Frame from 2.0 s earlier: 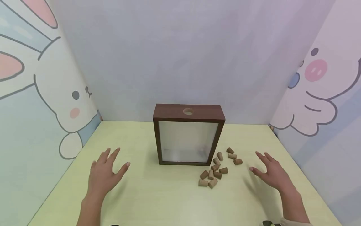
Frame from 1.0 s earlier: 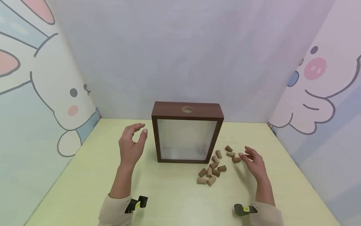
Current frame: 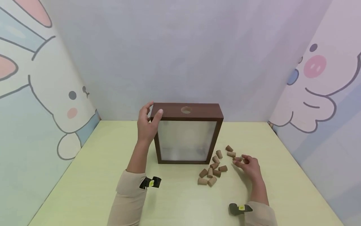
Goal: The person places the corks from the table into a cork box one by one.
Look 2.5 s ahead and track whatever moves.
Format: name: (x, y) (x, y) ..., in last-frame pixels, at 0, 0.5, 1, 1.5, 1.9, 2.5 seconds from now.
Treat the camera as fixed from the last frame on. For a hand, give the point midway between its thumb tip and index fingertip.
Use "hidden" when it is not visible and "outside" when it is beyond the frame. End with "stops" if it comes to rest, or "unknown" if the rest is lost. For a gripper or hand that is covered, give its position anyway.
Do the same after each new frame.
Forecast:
dark brown cork: (237, 159) (239, 158) (238, 155) (237, 140) (236, 127) (205, 102)
right hand: (240, 161) (241, 161) (240, 156) (240, 140) (239, 127) (207, 102)

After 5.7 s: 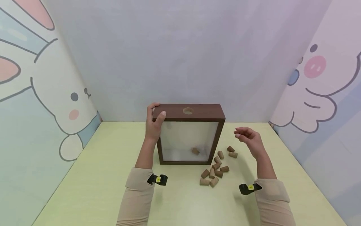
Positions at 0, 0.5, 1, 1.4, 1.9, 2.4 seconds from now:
dark brown cork: (231, 149) (231, 149) (230, 148) (230, 149) (233, 145) (231, 135)
right hand: (238, 133) (236, 141) (231, 147) (231, 148) (234, 146) (233, 135)

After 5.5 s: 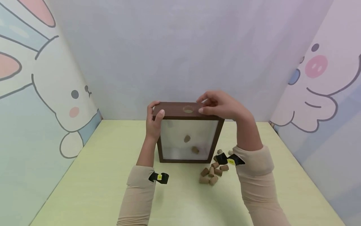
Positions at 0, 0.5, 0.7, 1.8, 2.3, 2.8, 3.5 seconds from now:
light tan cork: (231, 153) (231, 153) (231, 153) (231, 153) (231, 153) (234, 150) (231, 138)
right hand: (199, 107) (217, 127) (221, 132) (240, 144) (238, 151) (237, 154) (233, 141)

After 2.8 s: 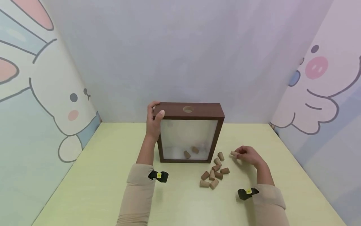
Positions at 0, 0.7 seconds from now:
light tan cork: (235, 154) (232, 143)
right hand: (238, 157) (234, 143)

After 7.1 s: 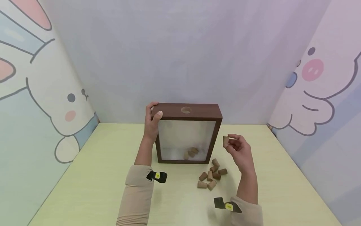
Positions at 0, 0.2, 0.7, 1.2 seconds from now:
light tan cork: (226, 141) (227, 137) (229, 121) (213, 105)
right hand: (229, 142) (230, 138) (233, 121) (214, 105)

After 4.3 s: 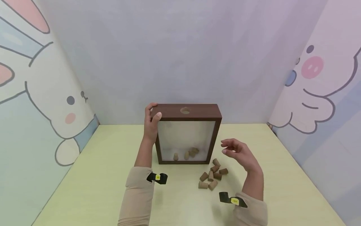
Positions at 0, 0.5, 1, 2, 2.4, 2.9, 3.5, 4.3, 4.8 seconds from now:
light tan cork: (216, 163) (216, 163) (216, 163) (224, 148) (228, 142) (226, 128) (206, 108) (186, 107) (181, 143)
right hand: (224, 149) (221, 156) (217, 161) (224, 147) (230, 142) (227, 126) (206, 107) (187, 106) (191, 108)

